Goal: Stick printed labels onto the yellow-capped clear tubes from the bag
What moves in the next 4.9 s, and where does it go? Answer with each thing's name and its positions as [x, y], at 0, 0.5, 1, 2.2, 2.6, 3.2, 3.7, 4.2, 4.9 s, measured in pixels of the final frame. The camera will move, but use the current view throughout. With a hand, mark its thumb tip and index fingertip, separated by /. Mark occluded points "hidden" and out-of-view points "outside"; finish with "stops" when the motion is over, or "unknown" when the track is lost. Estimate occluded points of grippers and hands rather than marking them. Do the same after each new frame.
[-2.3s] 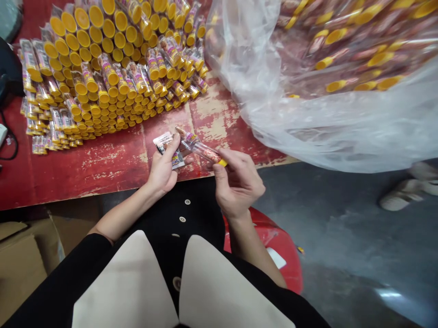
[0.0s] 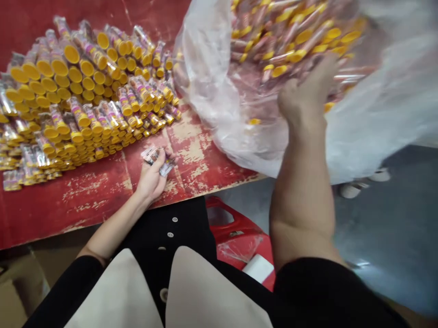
stack of printed labels: [156, 159] [146, 175] [147, 178] [155, 183] [156, 182] [145, 181] [154, 185] [153, 186] [154, 191]
yellow-capped clear tube: hidden [183, 178] [192, 189] [205, 199] [202, 198] [191, 201] [195, 198] [189, 197] [179, 194]
left hand: [168, 148]/[165, 150] [158, 164]/[152, 168] [155, 162]/[150, 169] [168, 171]/[164, 175] [169, 172]/[165, 172] [159, 169]/[149, 168] [167, 173]/[161, 172] [167, 174]/[162, 177] [174, 186]/[170, 183]
right hand: [271, 71]/[271, 74] [163, 173]/[170, 166] [183, 190]/[185, 168] [202, 202]/[204, 191] [201, 200]/[200, 190] [186, 191]/[184, 197] [192, 197]/[194, 192] [195, 197]/[192, 192] [186, 209]/[194, 193]

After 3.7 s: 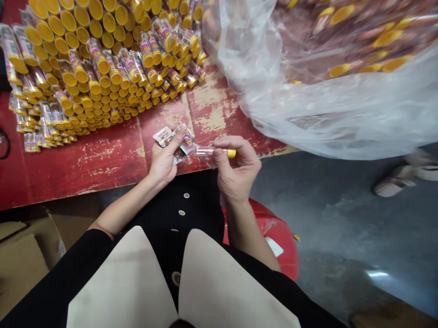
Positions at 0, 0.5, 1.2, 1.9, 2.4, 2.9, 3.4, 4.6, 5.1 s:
stack of printed labels: [170, 142] [169, 144] [170, 148] [171, 137] [156, 128] [178, 126] [169, 131] [174, 146] [170, 145]
yellow-capped clear tube: [216, 153] [209, 154] [198, 150] [191, 134] [205, 11] hidden hidden hidden hidden
yellow-capped clear tube: hidden hidden hidden hidden hidden [351, 14] [221, 130] [229, 141] [199, 146]
left hand: [187, 126]/[178, 130] [187, 128]/[179, 135] [194, 139]/[188, 142] [192, 127]/[185, 131] [164, 113]/[161, 112] [202, 111]/[187, 119] [188, 116]/[175, 125] [190, 125]/[180, 143] [177, 128]/[178, 141]
right hand: [214, 150]/[214, 148] [217, 151]/[212, 148] [203, 167]/[216, 145] [200, 145]/[202, 133] [211, 22]/[209, 8] [318, 40]/[322, 45] [199, 123]/[194, 127] [223, 148]/[243, 124] [214, 160]/[211, 146]

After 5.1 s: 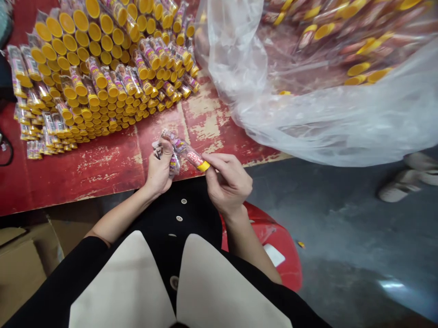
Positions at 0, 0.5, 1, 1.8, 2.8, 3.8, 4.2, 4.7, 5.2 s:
stack of printed labels: [165, 154] [168, 156] [168, 159] [150, 133] [154, 132] [153, 145] [157, 148] [154, 147] [161, 149]
yellow-capped clear tube: [192, 156] [189, 153] [182, 147] [159, 106] hidden hidden hidden hidden hidden
yellow-capped clear tube: hidden hidden hidden hidden [207, 123] [205, 146] [194, 151] [182, 155] [187, 143]
left hand: [170, 139]/[173, 150] [176, 137]/[177, 146] [178, 144]/[181, 156] [154, 112]/[164, 125] [170, 116]/[162, 118] [161, 128]/[159, 130] [168, 131]/[168, 131] [173, 138]/[164, 129] [184, 146]/[175, 133]
right hand: [207, 168]/[202, 156] [198, 166]/[191, 144] [192, 156]/[190, 148] [174, 106]/[171, 104] [199, 121]/[201, 115] [208, 151]/[207, 134] [194, 161]/[208, 140] [193, 170]/[190, 158] [190, 163]/[195, 141]

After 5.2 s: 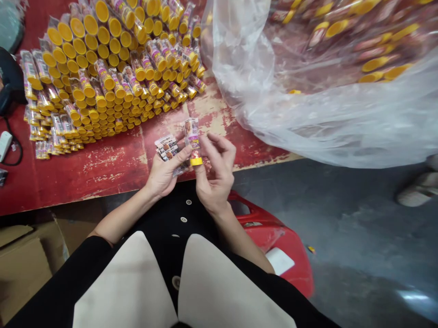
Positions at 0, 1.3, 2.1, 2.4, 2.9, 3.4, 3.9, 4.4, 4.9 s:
stack of printed labels: [168, 149] [159, 143] [157, 145] [165, 150] [170, 150] [166, 145] [159, 135] [142, 142] [162, 127]
yellow-capped clear tube: hidden hidden [206, 134] [222, 137] [207, 149] [187, 144] [178, 133] [187, 21] hidden
left hand: [192, 145]/[182, 133] [169, 130]/[166, 135] [167, 125]/[165, 138] [178, 133]/[175, 142] [183, 132]/[180, 141] [191, 142]/[187, 132] [178, 127]/[176, 129] [152, 130]/[152, 126] [175, 112]/[169, 117]
right hand: [197, 163]/[203, 140] [341, 10]/[340, 7] [204, 132]/[197, 129] [233, 142]/[235, 119] [209, 159]/[223, 140] [196, 156]/[196, 145] [188, 142]/[188, 133] [193, 35]/[189, 26] [255, 48]/[260, 53]

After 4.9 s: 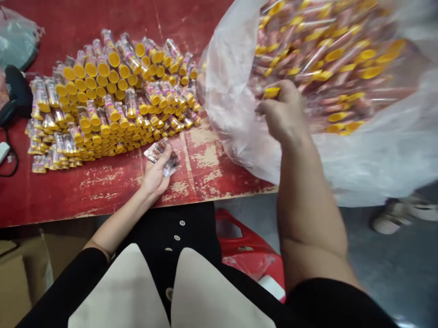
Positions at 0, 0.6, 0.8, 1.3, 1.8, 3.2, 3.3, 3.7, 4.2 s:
stack of printed labels: [162, 157] [153, 172] [154, 174] [166, 179] [161, 171] [153, 167] [158, 164] [163, 158] [156, 172]
yellow-capped clear tube: [269, 94] [192, 172] [213, 172] [214, 177] [188, 180] hidden hidden hidden hidden
yellow-capped clear tube: hidden hidden hidden hidden hidden hidden hidden [215, 150] [188, 171]
left hand: [174, 146]/[168, 148] [163, 156]/[159, 164] [160, 154]/[161, 164] [176, 163]/[175, 168] [180, 166]/[174, 161] [161, 156]/[159, 157] [166, 153]/[164, 155] [172, 147]/[167, 150] [168, 161]/[163, 164]
right hand: [243, 99]/[247, 103] [177, 163]/[179, 169] [215, 171]/[205, 154] [220, 185]/[228, 162] [201, 197]/[200, 185] [263, 53]/[263, 56] [270, 46]/[269, 54] [201, 145]/[208, 133] [171, 169]/[177, 154]

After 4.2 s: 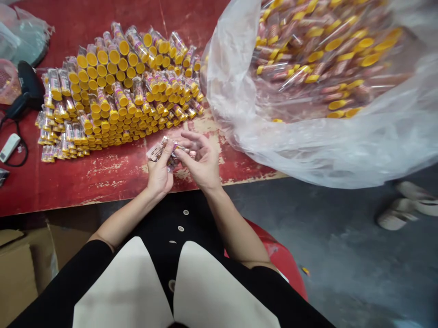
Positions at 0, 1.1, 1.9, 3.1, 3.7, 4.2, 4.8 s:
stack of printed labels: [162, 152] [168, 153] [167, 154] [151, 148] [160, 144] [167, 152] [158, 156]
left hand: [174, 139]/[169, 145] [191, 146]/[183, 141] [192, 151]/[181, 132] [160, 139]/[157, 137] [170, 133]/[163, 137] [182, 141]/[174, 145] [170, 141]/[164, 152]
right hand: [178, 147]/[183, 136] [199, 175]/[209, 142] [200, 160]/[199, 151] [235, 62]/[235, 63] unknown

